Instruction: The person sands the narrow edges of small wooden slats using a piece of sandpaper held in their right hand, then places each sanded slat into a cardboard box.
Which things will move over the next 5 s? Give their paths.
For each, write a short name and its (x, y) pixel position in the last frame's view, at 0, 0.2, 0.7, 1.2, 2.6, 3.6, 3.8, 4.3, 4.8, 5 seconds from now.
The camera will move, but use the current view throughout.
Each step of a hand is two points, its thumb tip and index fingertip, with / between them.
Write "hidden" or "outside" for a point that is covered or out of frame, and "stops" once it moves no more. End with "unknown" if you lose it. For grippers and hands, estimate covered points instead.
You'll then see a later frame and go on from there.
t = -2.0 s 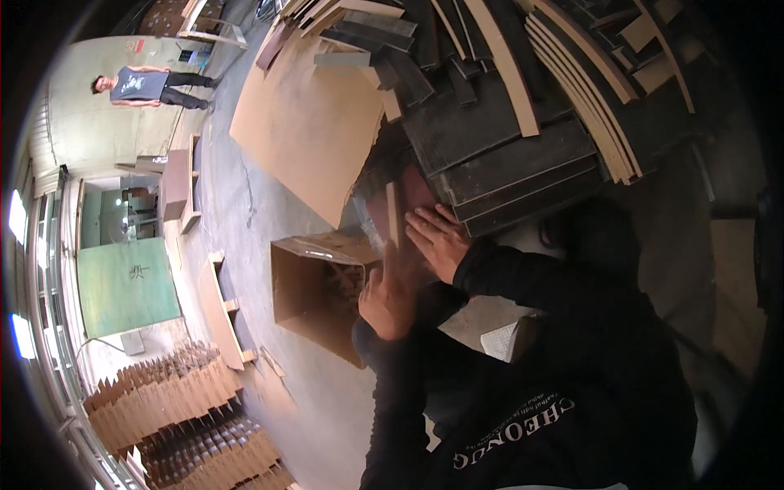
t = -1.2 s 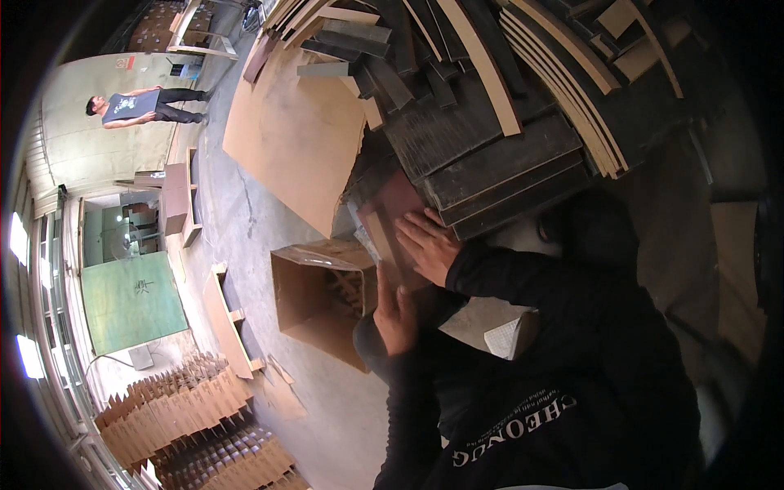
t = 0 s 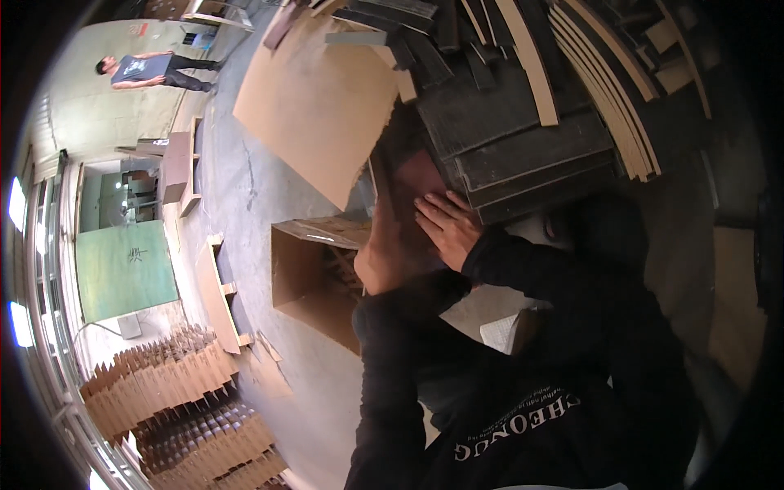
thin wooden slat with dark face: (381, 190) (314, 256) hidden hidden hidden hidden hidden hidden hidden hidden
thin wooden slat with dark face: hidden hidden (405, 248) (388, 273) (400, 234) (401, 233) (396, 188) (393, 197) (392, 165) (397, 210)
left hand: (389, 236)/(376, 212) (336, 274)/(305, 262) (414, 257)/(402, 246) (417, 299)/(416, 285) (394, 285)/(388, 257) (401, 273)/(394, 251) (398, 242)/(388, 215) (398, 241)/(385, 207) (395, 221)/(386, 187) (403, 248)/(394, 213)
right hand: (429, 243)/(417, 213) (432, 247)/(419, 213) (430, 251)/(419, 209) (436, 236)/(423, 197) (425, 252)/(420, 219) (425, 254)/(417, 220) stops

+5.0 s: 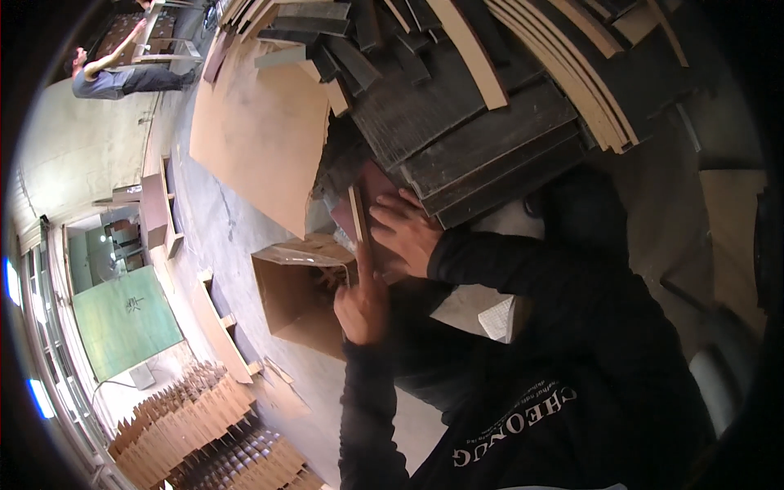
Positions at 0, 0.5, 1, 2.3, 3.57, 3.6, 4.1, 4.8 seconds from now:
thin wooden slat with dark face: (360, 225) (350, 185) (361, 227) (361, 254) hidden hidden hidden hidden
left hand: (374, 262)/(357, 230) (366, 241)/(350, 209) (372, 267)/(354, 248) (372, 283)/(351, 259) (378, 263)/(377, 256) (379, 262)/(378, 256) (362, 263)/(362, 259) (380, 279)/(362, 269)

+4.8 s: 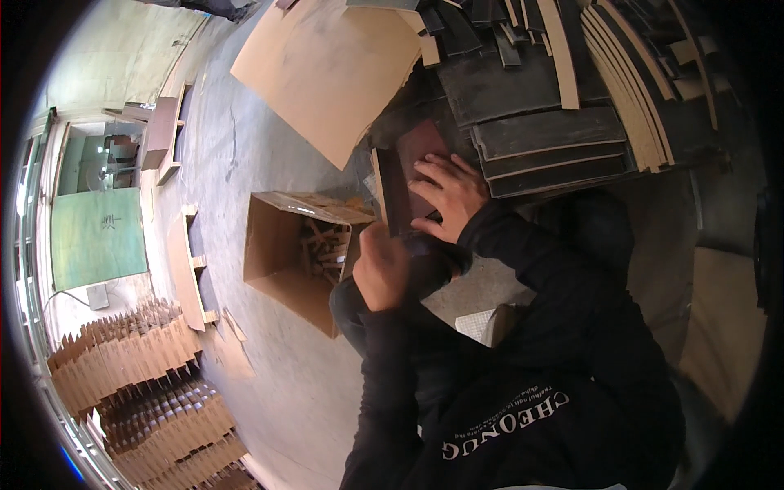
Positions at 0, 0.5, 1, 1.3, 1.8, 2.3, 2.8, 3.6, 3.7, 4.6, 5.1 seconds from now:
thin wooden slat with dark face: (387, 194) (390, 200) (403, 192) (402, 173) (398, 194) (397, 161) (388, 156) (387, 206) (383, 204) (390, 175) (382, 164)
left hand: (392, 243)/(377, 228) (400, 239)/(380, 208) (410, 231)/(393, 197) (402, 214)/(385, 179) (400, 234)/(383, 200) (395, 209)/(381, 176) (397, 194)/(387, 160) (382, 240)/(372, 228) (379, 237)/(368, 223) (387, 208)/(375, 176) (385, 210)/(371, 168)

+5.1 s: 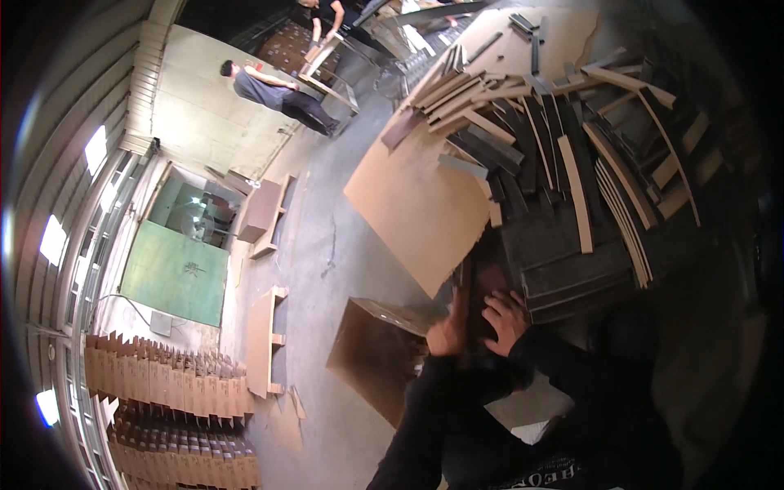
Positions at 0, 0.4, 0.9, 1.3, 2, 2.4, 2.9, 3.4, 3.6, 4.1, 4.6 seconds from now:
thin wooden slat with dark face: (466, 289) (472, 279) (368, 365) hidden hidden hidden hidden hidden hidden hidden hidden
thin wooden slat with dark face: hidden hidden hidden (477, 312) (469, 294) (464, 327) (473, 286) (468, 306) (468, 294) (474, 301) (482, 300)
left hand: (464, 325)/(457, 292) (467, 315)/(459, 288) (389, 375)/(370, 362) (484, 332)/(477, 319) (473, 321)/(470, 311) (462, 360)/(460, 349) (467, 320)/(460, 298) (466, 336)/(462, 313) (475, 318)/(464, 292) (479, 325)/(466, 300) (481, 330)/(472, 304)
right hand: (486, 339)/(487, 311) (489, 340)/(491, 314) (495, 326)/(496, 300) (498, 322)/(498, 298) (496, 324)/(493, 302) (493, 328)/(494, 303) (489, 316)/(491, 296) (495, 305)/(494, 275) (501, 308)/(498, 278) stops

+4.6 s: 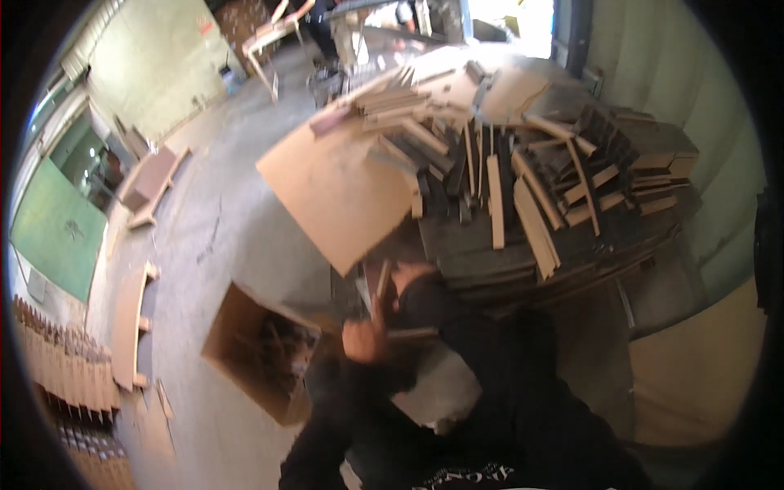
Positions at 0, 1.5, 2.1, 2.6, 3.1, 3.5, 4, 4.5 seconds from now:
thin wooden slat with dark face: (381, 290) (383, 288) (378, 288) (375, 296) (377, 287) (371, 271) hidden hidden
left hand: (377, 321)/(371, 293) (381, 311)/(372, 295) (371, 313)/(363, 299) (368, 319)/(364, 299) (365, 316)/(365, 286) (361, 301)/(364, 269) (295, 336)/(276, 320) (370, 317)/(367, 319)
right hand: (397, 305)/(395, 278) (399, 303)/(403, 271) (397, 301)/(394, 264) (402, 303)/(404, 273) (402, 307)/(402, 272) (400, 308)/(401, 272) (404, 303)/(404, 266) (405, 302)/(405, 262)

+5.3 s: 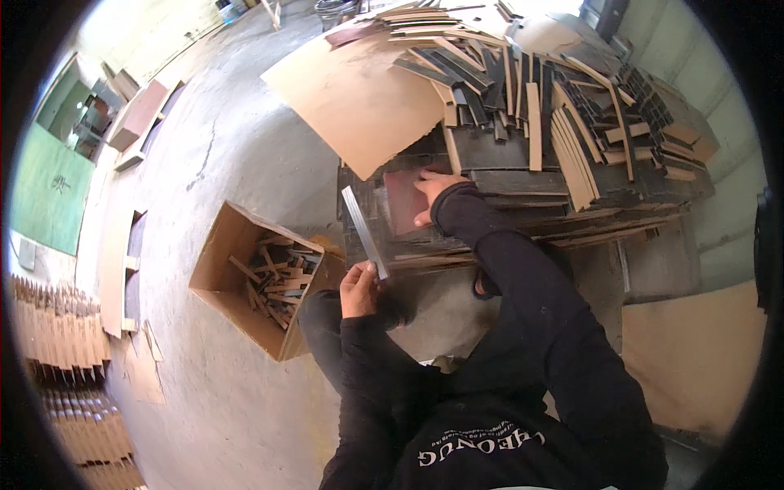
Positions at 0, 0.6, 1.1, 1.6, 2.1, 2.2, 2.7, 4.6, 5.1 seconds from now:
thin wooden slat with dark face: (364, 233) (388, 202) (394, 194) (399, 191) (393, 180) (389, 165) (394, 217) (418, 315) (430, 346)
left hand: (369, 262)/(372, 263) (384, 235)/(381, 208) (386, 223)/(383, 197) (389, 228)/(383, 196) (390, 207)/(383, 183) (388, 195)/(383, 173) (387, 253)/(378, 228) (415, 346)/(417, 314) (411, 353)/(437, 331)
right hand: (421, 222)/(422, 182) (411, 224)/(414, 191) (408, 218)/(410, 189) (414, 215)/(414, 190) (415, 199)/(414, 195) (410, 211)/(410, 192) (411, 221)/(413, 191) (436, 387)/(439, 340) (444, 362)/(426, 320)

